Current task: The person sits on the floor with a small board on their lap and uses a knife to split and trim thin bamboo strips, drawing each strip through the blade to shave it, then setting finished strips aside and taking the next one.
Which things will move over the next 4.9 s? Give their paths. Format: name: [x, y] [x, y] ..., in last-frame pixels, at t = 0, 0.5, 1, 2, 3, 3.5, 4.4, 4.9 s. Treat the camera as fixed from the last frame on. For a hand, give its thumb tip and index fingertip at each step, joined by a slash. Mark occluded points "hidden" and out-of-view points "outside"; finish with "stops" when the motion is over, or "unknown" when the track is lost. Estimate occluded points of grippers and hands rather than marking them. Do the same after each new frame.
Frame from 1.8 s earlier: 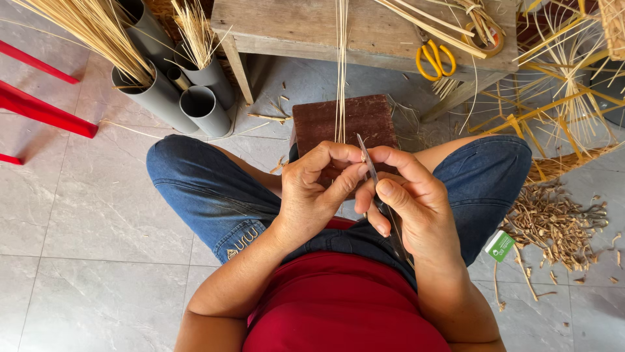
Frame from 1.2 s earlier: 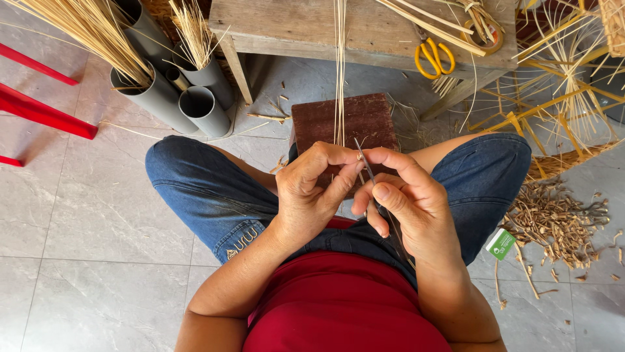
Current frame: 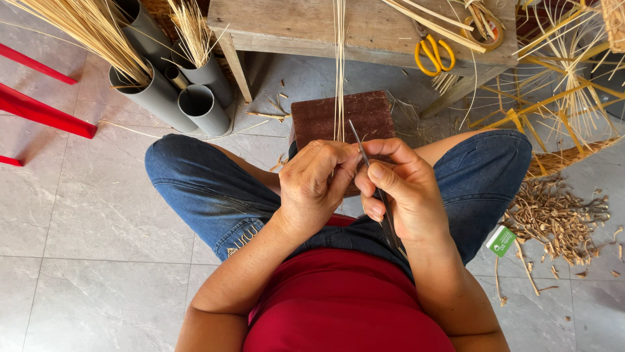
black-handled knife: [376, 188] [373, 188] [364, 187] [359, 201] [372, 201] [420, 207] [406, 202] [396, 199]
thin bamboo strip: [358, 156] [354, 162] [350, 156] [328, 150] [340, 143] [342, 136] [384, 128] [375, 137]
left hand: [359, 158]/[351, 155] [353, 157]/[346, 156] [345, 153]/[336, 159] [323, 131]/[315, 133] [337, 138]/[340, 134] [232, 103]/[237, 102] [380, 145]/[389, 127] [369, 151]/[371, 142]
right hand: [377, 166]/[368, 150] [380, 171]/[370, 157] [368, 169]/[361, 155] [354, 178]/[335, 157] [362, 175]/[350, 152] [425, 185]/[410, 163] [321, 191]/[322, 185] [408, 195]/[401, 144]

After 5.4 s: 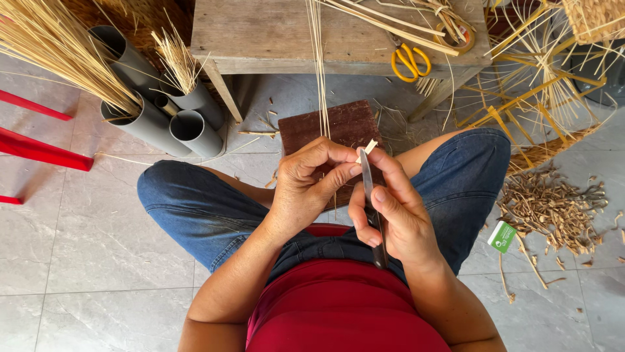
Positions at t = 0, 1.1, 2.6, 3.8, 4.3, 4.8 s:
black-handled knife: [372, 207] [361, 208] [335, 203] [337, 207] [332, 208] [329, 224]
thin bamboo strip: [364, 154] [344, 156] [325, 117] [325, 122] [318, 118] [306, 102]
left hand: [356, 168]/[358, 158] [356, 156]/[355, 148] [342, 80]/[343, 75] [332, 107]/[333, 107] [323, 104]/[326, 105] [225, 19]/[242, 35]
right hand: [384, 190]/[368, 149] [360, 185]/[345, 152] [324, 181]/[310, 168] [325, 185]/[312, 170] [319, 187]/[306, 174] [316, 207]/[304, 195]

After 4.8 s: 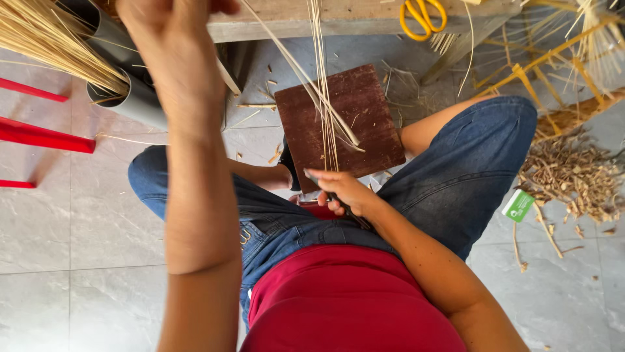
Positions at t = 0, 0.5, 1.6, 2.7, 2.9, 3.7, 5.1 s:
black-handled knife: [335, 198] [368, 151] [373, 146] [377, 118] [435, 31] [464, 26] [537, 18]
thin bamboo strip: [298, 73] [299, 87] [354, 117] hidden hidden hidden hidden
bundle of thin split bamboo strips: [319, 54] [319, 54] [319, 54] [300, 43] [297, 43] [306, 77] [332, 48]
left hand: outside [283, 56]/[285, 52] [301, 88]/[305, 81] [303, 94]/[312, 96] [307, 102]/[314, 103] [329, 130]/[321, 124] [340, 75]/[330, 50]
right hand: [321, 182]/[309, 170] [355, 132]/[344, 133] [355, 134]/[353, 136] [366, 116]/[366, 106] [435, 29]/[433, 24] [435, 15]/[439, 7] [511, 18]/[512, 13]

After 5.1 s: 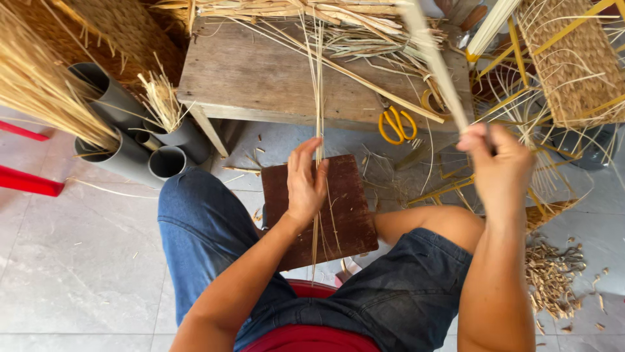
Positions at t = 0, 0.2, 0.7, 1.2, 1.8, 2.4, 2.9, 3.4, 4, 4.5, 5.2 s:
black-handled knife: [488, 140] [389, 200] [374, 226] [354, 262] [348, 317] [354, 321] [354, 331] [353, 333] [352, 326] [357, 311] [366, 309]
wide bamboo strip: [435, 64] [186, 129] [137, 260] [197, 252] [215, 280] [203, 269] [202, 270] [200, 284] [197, 292] [208, 286] [226, 279]
left hand: [325, 159]/[318, 137] [332, 212]/[344, 194] [290, 229]/[299, 220] [300, 235]/[300, 223] [313, 276]/[323, 260] [315, 284]/[315, 270] [313, 297]/[315, 279] [318, 304]/[320, 287] [320, 298]/[323, 279] [326, 282]/[325, 268] [328, 277]/[325, 270]
right hand: [469, 136]/[469, 133] [375, 197]/[379, 187] [401, 217]/[393, 198] [354, 271]/[348, 233] [353, 306]/[332, 259] [356, 304]/[328, 267] [355, 313]/[327, 282] [359, 316]/[336, 289] [358, 307]/[343, 290] [359, 290]/[347, 273] [370, 287]/[351, 270]

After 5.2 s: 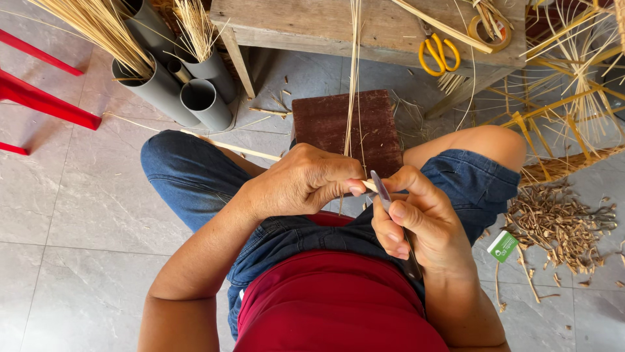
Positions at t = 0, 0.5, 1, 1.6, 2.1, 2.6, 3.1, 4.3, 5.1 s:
black-handled knife: [396, 225] [393, 218] [391, 213] [379, 204] [381, 210] [385, 214] [389, 220] [386, 177] [394, 210]
wide bamboo strip: [278, 158] [279, 158] [276, 157] [277, 158] [272, 160] [293, 166] [436, 125] [425, 110] [319, 160]
left hand: [362, 193]/[358, 189] [363, 184]/[355, 181] [360, 187]/[357, 181] [361, 185]/[363, 182] [345, 192]/[348, 189] [340, 217]/[342, 179] [361, 263]/[356, 226] [343, 191]/[351, 202] [373, 203]/[386, 186]
right hand: [402, 204]/[383, 190] [397, 197]/[381, 183] [395, 195]/[383, 185] [380, 183]/[370, 177] [380, 199]/[368, 185] [433, 240]/[423, 218] [399, 220]/[415, 212] [379, 179]/[402, 162] [401, 220]/[389, 192]

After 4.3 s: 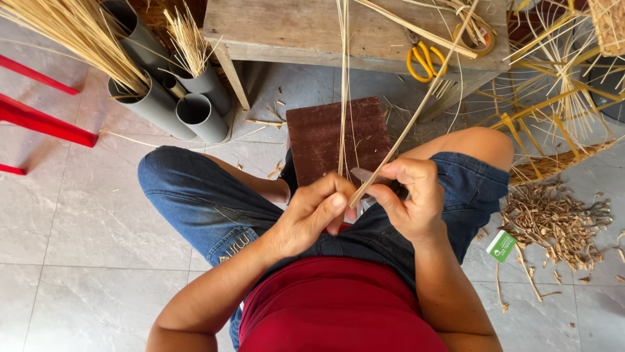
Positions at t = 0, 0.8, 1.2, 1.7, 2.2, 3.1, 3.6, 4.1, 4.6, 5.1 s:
black-handled knife: [381, 182] [390, 214] [378, 211] [364, 207] [380, 182] [371, 187] [370, 190] [360, 203] [366, 200] [360, 171]
wide bamboo strip: [415, 115] [314, 168] [265, 156] [394, 131] [423, 111] [414, 111] [427, 114] [419, 120] [411, 122] [418, 102]
left hand: [340, 197]/[348, 208] [369, 208]/[381, 191] [343, 210]/[359, 204] [351, 238]/[334, 203] [341, 186]/[349, 195] [343, 204]/[356, 198] [348, 198]/[352, 191] [337, 214]/[340, 212] [338, 219]/[342, 217] [338, 172]/[341, 174]
right hand: [374, 184]/[396, 167] [397, 224]/[384, 197] [392, 227]/[376, 211] [376, 220]/[393, 204] [366, 186]/[388, 173] [358, 191]/[368, 159] [359, 196]/[365, 170] [358, 207]/[362, 176] [363, 204]/[364, 172] [356, 179]/[363, 159]

